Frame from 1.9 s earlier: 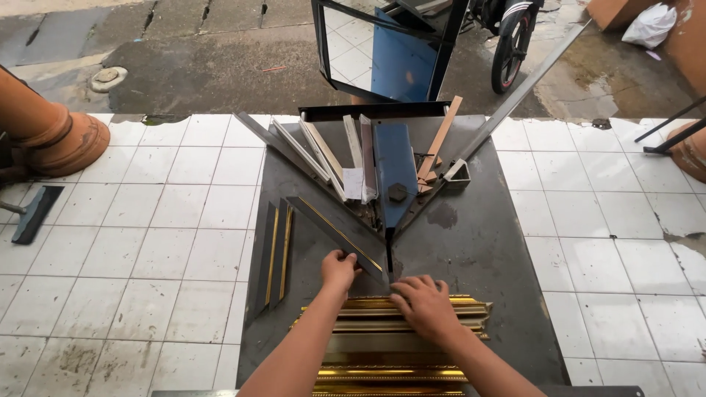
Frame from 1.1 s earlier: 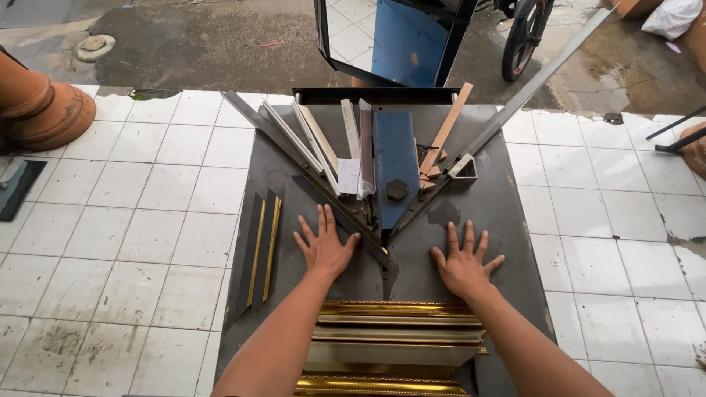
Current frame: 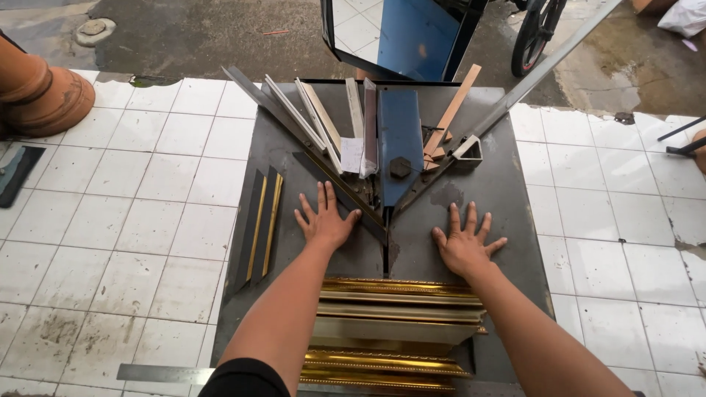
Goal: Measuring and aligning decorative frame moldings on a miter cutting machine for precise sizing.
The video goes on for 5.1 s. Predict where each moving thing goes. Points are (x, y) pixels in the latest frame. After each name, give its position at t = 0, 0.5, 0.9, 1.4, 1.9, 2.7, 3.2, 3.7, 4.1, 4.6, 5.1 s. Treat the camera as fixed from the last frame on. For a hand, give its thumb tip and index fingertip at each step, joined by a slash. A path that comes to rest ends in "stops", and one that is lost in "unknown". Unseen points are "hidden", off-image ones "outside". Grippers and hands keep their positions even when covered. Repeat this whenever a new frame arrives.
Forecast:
black and gold frame molding strip: (341, 196) (340, 206) (338, 214) (340, 207) (341, 188) (340, 235) (291, 319) (296, 361) outside outside outside
long steel ruler: (370, 387) (370, 387) (370, 387) (370, 387) (370, 387) (370, 387) (370, 387) (370, 387) outside outside outside
left hand: (357, 212)/(328, 185) (357, 222)/(327, 193) (356, 230)/(326, 201) (357, 222)/(327, 194) (358, 204)/(328, 177) (358, 248)/(366, 246) (351, 334)/(356, 297) (308, 372)/(298, 364) outside outside outside
right hand: (436, 228)/(454, 207) (437, 239)/(454, 217) (438, 245)/(455, 223) (437, 238)/(455, 217) (436, 219)/(453, 199) (430, 275)/(429, 264) (425, 292)/(392, 300) (396, 324)/(370, 304) outside outside outside

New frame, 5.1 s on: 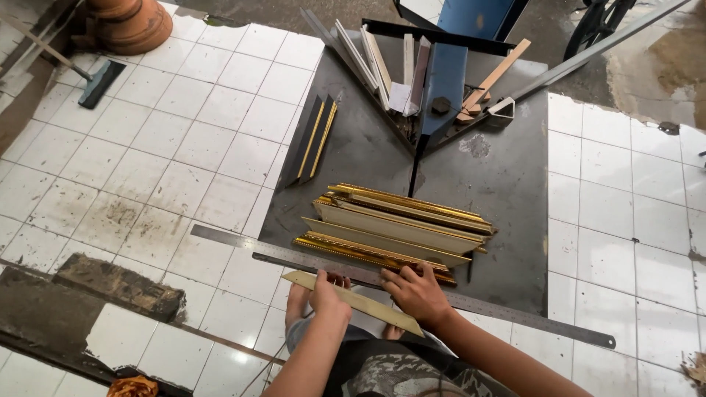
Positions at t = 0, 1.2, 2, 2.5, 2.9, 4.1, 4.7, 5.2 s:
black and gold frame molding strip: (353, 301) (346, 246) (342, 186) (289, 168) (288, 167) (297, 160) (300, 164) (288, 154)
long steel ruler: (395, 285) (422, 260) (394, 201) (369, 209) (360, 207) (352, 193) (357, 200) (349, 195)
black pen: (470, 268) (485, 265) (412, 208) (407, 214) (408, 216) (418, 223) (419, 226) (425, 227)
left hand: (321, 271)/(330, 275) (287, 215)/(314, 221) (268, 154)/(314, 165) (223, 146)/(263, 149) (236, 145)/(273, 148) (247, 138)/(284, 147) (246, 143)/(277, 141) (235, 135)/(276, 139)
right hand: (393, 287)/(382, 280) (467, 266)/(481, 273) (389, 184)/(384, 186) (364, 202)/(360, 199) (357, 208)/(363, 192) (364, 201)/(369, 218) (363, 204)/(368, 219) (367, 206)/(372, 214)

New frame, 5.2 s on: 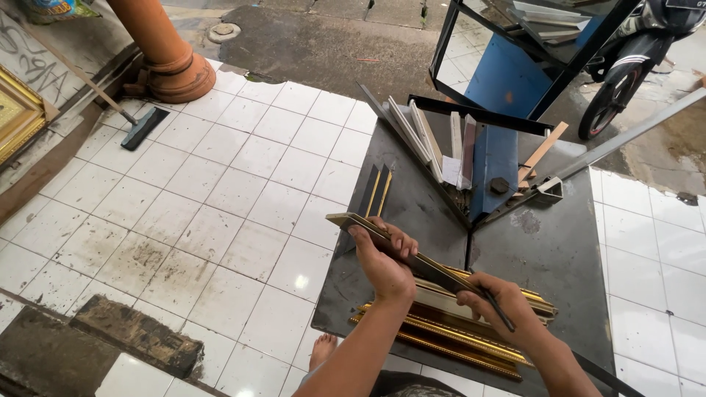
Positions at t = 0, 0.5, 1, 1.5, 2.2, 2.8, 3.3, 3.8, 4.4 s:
black and gold frame molding strip: (399, 248) (395, 243) (396, 247) (401, 241) (401, 239) (393, 236) (387, 233) stops
long steel ruler: (502, 314) (448, 282) (443, 288) (495, 312) (500, 310) (508, 305) (538, 308) (536, 309) (531, 308)
black pen: (496, 309) (399, 228) (377, 212) (462, 245) (502, 274) (480, 233) (481, 234) (476, 237) (472, 236)
left hand: (351, 228)/(386, 232) (358, 220)/(389, 223) (363, 226)/(405, 242) (355, 224)/(387, 221) (351, 213)/(380, 217) (335, 212)/(366, 213) (324, 212)/(355, 211) stops
right hand: (459, 294)/(461, 302) (366, 212)/(360, 199) (355, 200)/(351, 203) (432, 227)/(431, 222) (488, 244)/(464, 242) (453, 236)/(443, 237) (447, 240)/(441, 239) (444, 246)/(438, 244) (440, 245)/(436, 245)

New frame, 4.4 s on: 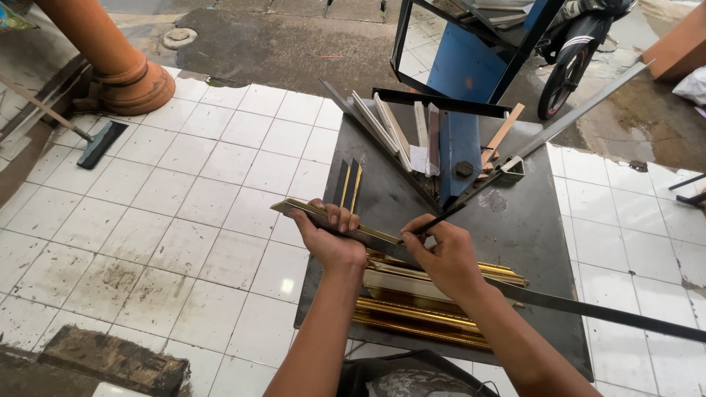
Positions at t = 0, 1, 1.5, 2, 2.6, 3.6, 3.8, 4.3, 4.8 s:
black and gold frame molding strip: (353, 228) (354, 250) (365, 293) (350, 352) (353, 351) (454, 282) (442, 288) (488, 237) (497, 227)
long steel ruler: (493, 286) (484, 285) (485, 339) (474, 352) stops
black pen: (432, 223) (498, 300) (481, 349) (478, 377) (487, 373) (531, 321) stops
left hand: (289, 214)/(319, 210) (293, 245)/(315, 245) (410, 307)/(413, 293) (392, 351)/(393, 335) (397, 350)/(394, 341) (463, 277)/(452, 282) (456, 235)/(439, 233) (452, 261)/(446, 249) (446, 247)/(451, 242)
right hand: (408, 234)/(404, 235) (473, 278)/(475, 278) (461, 329)/(463, 329) (460, 359)/(455, 350) (472, 360)/(467, 356) (550, 323)/(557, 309) (492, 296)/(480, 288) (480, 248)/(480, 240) (499, 223)/(491, 224)

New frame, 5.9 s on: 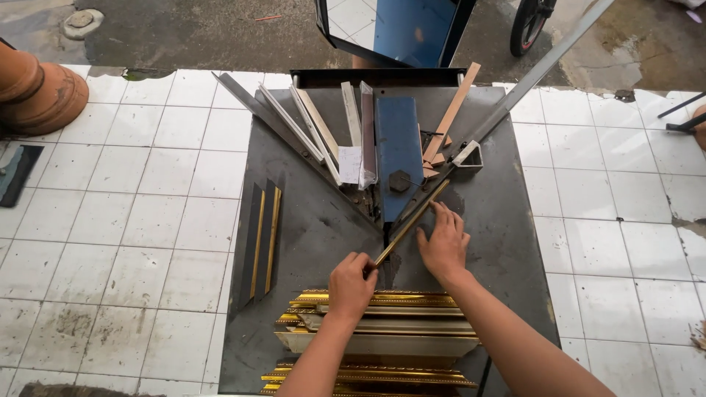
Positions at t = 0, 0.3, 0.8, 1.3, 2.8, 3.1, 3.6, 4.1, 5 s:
black and gold frame molding strip: (409, 226) (409, 229) (406, 233) (404, 234) (419, 213) (415, 227) (420, 231) (415, 226) (415, 220)
short black and gold molding offcut: hidden hidden hidden hidden (311, 239) (315, 207) stops
left hand: (375, 272)/(373, 268) (373, 273)/(371, 269) (374, 281)/(371, 265) (370, 279)/(369, 271) (329, 247)/(320, 243) (348, 264)/(324, 218) stops
right hand: (420, 230)/(432, 204) (420, 231)/(430, 209) (421, 229)/(429, 206) (421, 226)/(431, 204) (418, 226)/(429, 206) (417, 237)/(425, 218) (417, 237)/(412, 235) (419, 233)/(426, 210) (411, 227)/(427, 205)

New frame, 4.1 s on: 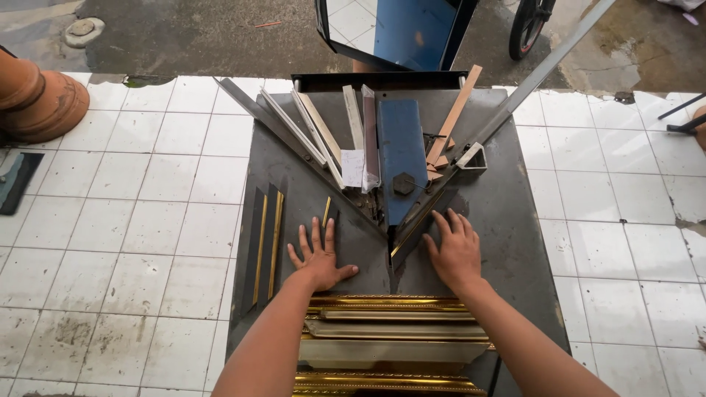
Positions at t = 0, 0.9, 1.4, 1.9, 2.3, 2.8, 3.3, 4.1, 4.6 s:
black and gold frame molding strip: (422, 229) (423, 224) (422, 213) (422, 202) (421, 219) (430, 229) (421, 220) stops
left hand: (357, 269)/(331, 221) (357, 269)/(332, 221) (357, 258)/(332, 211) (358, 249)/(332, 203) (356, 263)/(330, 216) stops
right hand: (427, 237)/(434, 213) (419, 231)/(434, 208) (419, 220)/(433, 197) (417, 212)/(432, 189) (418, 231)/(428, 208) (425, 239)/(422, 234) (427, 228)/(435, 205) (425, 224)/(434, 199) (424, 221)/(434, 197)

